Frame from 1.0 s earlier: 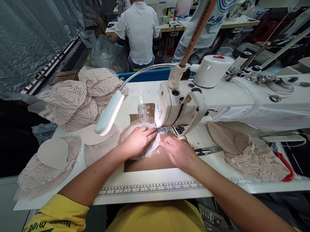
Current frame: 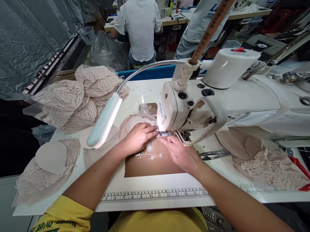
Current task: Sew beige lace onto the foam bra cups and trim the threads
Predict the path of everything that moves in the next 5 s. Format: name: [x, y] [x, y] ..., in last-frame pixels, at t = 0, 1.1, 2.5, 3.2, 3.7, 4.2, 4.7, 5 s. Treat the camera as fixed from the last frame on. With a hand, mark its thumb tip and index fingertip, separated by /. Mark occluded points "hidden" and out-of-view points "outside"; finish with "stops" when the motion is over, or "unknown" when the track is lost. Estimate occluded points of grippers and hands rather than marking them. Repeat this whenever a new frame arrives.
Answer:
beige lace-covered foam bra cup: [137, 128] [147, 154] [144, 150] [145, 148] [145, 143] [146, 142] [145, 138] [144, 137]
left hand: [150, 137]/[160, 133] [153, 150]/[160, 141] [148, 146]/[148, 140] [149, 146]/[150, 144] [150, 139]/[149, 137] [150, 137]/[150, 135] [146, 133]/[147, 131] [146, 133]/[146, 130]
right hand: [170, 145]/[159, 138] [170, 144]/[162, 139] [165, 156]/[163, 157] [171, 149]/[161, 146] [171, 144]/[163, 137] [170, 146]/[160, 138] [169, 147]/[160, 143] [168, 147]/[159, 143]

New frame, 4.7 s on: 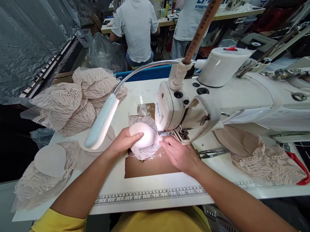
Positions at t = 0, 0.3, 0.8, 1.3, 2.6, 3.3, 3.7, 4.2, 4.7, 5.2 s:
beige lace-covered foam bra cup: [144, 138] [143, 137] [142, 135] [142, 134] [141, 132] [142, 132] [141, 133] [140, 133] [141, 131] [140, 130]
left hand: [145, 133]/[146, 131] [144, 133]/[145, 130] [139, 143]/[134, 145] [142, 144]/[144, 144] [159, 146]/[161, 137] [156, 154]/[159, 150] [157, 156]/[159, 150] [158, 147]/[161, 139] [157, 151]/[161, 144] [157, 151]/[160, 145]
right hand: [169, 147]/[159, 143] [167, 146]/[158, 143] [172, 144]/[161, 136] [169, 147]/[158, 142] [170, 145]/[161, 140] [169, 147]/[160, 144] [169, 151]/[159, 148] [170, 150]/[161, 149] [172, 144]/[162, 136] [170, 148]/[160, 144]

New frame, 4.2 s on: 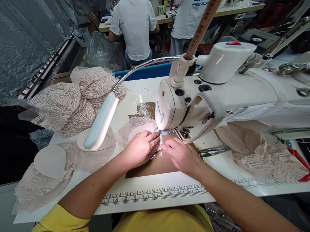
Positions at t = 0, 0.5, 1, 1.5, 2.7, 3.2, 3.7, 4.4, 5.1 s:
beige lace-covered foam bra cup: [140, 132] [141, 130] [141, 129] [140, 122] [129, 119] stops
beige lace-covered foam bra cup: [95, 147] [95, 147] [95, 147] [95, 147] [75, 147] [158, 193] [159, 175] [157, 173] [159, 166]
left hand: [159, 146]/[162, 138] [158, 150]/[161, 144] [157, 150]/[161, 144] [152, 139]/[156, 133] [87, 145]/[91, 147] [155, 191]/[157, 172] [150, 160]/[146, 158] [146, 143]/[143, 143] [158, 150]/[161, 139]
right hand: [171, 149]/[162, 148] [172, 143]/[163, 135] [171, 147]/[161, 143] [169, 144]/[159, 139] [167, 146]/[160, 142] [170, 144]/[162, 140] [173, 144]/[165, 140] [166, 152]/[165, 156] [168, 145]/[162, 141]

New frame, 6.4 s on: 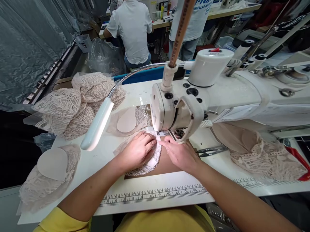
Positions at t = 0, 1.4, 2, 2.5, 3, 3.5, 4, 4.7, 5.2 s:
beige lace-covered foam bra cup: [143, 153] [144, 145] [141, 140] [140, 135] stops
left hand: [155, 148]/[159, 142] [153, 145]/[159, 139] [150, 141]/[156, 134] [154, 152]/[154, 146] [149, 141]/[145, 147] [153, 150]/[157, 142] [158, 149]/[160, 138] [152, 153]/[156, 150] [151, 148]/[148, 152]
right hand: [168, 145]/[159, 144] [168, 143]/[160, 141] [168, 142]/[157, 138] [167, 144]/[157, 141] [167, 146]/[158, 145] [164, 151]/[154, 149] [165, 147]/[158, 145] [161, 161]/[154, 158] [159, 161]/[153, 158]

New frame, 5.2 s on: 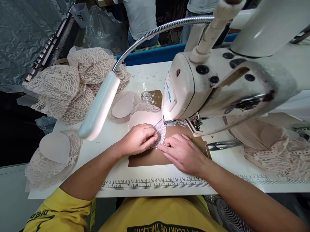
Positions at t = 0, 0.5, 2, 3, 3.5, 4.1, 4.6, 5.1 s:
beige lace-covered foam bra cup: [147, 123] [147, 124] [147, 122] [147, 121] [146, 118] [144, 114] [148, 129] [148, 128]
left hand: [158, 138]/[154, 142] [157, 137]/[152, 143] [158, 148]/[159, 148] [162, 136]/[166, 128] [160, 134]/[165, 129] [157, 130]/[163, 123] [163, 143]/[160, 136] [164, 143]/[167, 131]
right hand: [166, 152]/[159, 149] [166, 152]/[160, 149] [172, 149]/[164, 147] [174, 146]/[167, 146] [178, 136]/[166, 130] [179, 137]/[167, 130] [179, 135]/[170, 129] [176, 136]/[167, 130]

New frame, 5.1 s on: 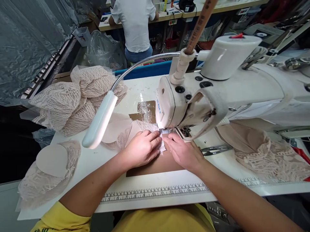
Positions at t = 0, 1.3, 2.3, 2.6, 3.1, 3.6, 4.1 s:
beige lace-covered foam bra cup: [144, 137] [145, 136] [141, 126] [140, 123] [136, 125] [151, 168] [148, 164]
metal thread snips: [217, 150] [217, 150] [217, 150] [217, 150] [217, 150] [210, 151] [221, 158]
left hand: [160, 150]/[162, 139] [157, 151]/[161, 142] [151, 140]/[159, 134] [149, 136]/[156, 130] [144, 134]/[147, 135] [148, 176]/[155, 168] [144, 147]/[147, 142]
right hand: [171, 143]/[162, 138] [166, 149]/[166, 155] [163, 147]/[160, 145] [162, 146]/[157, 138] [182, 153]/[172, 145] [218, 154]/[203, 147] [212, 154]/[204, 152]

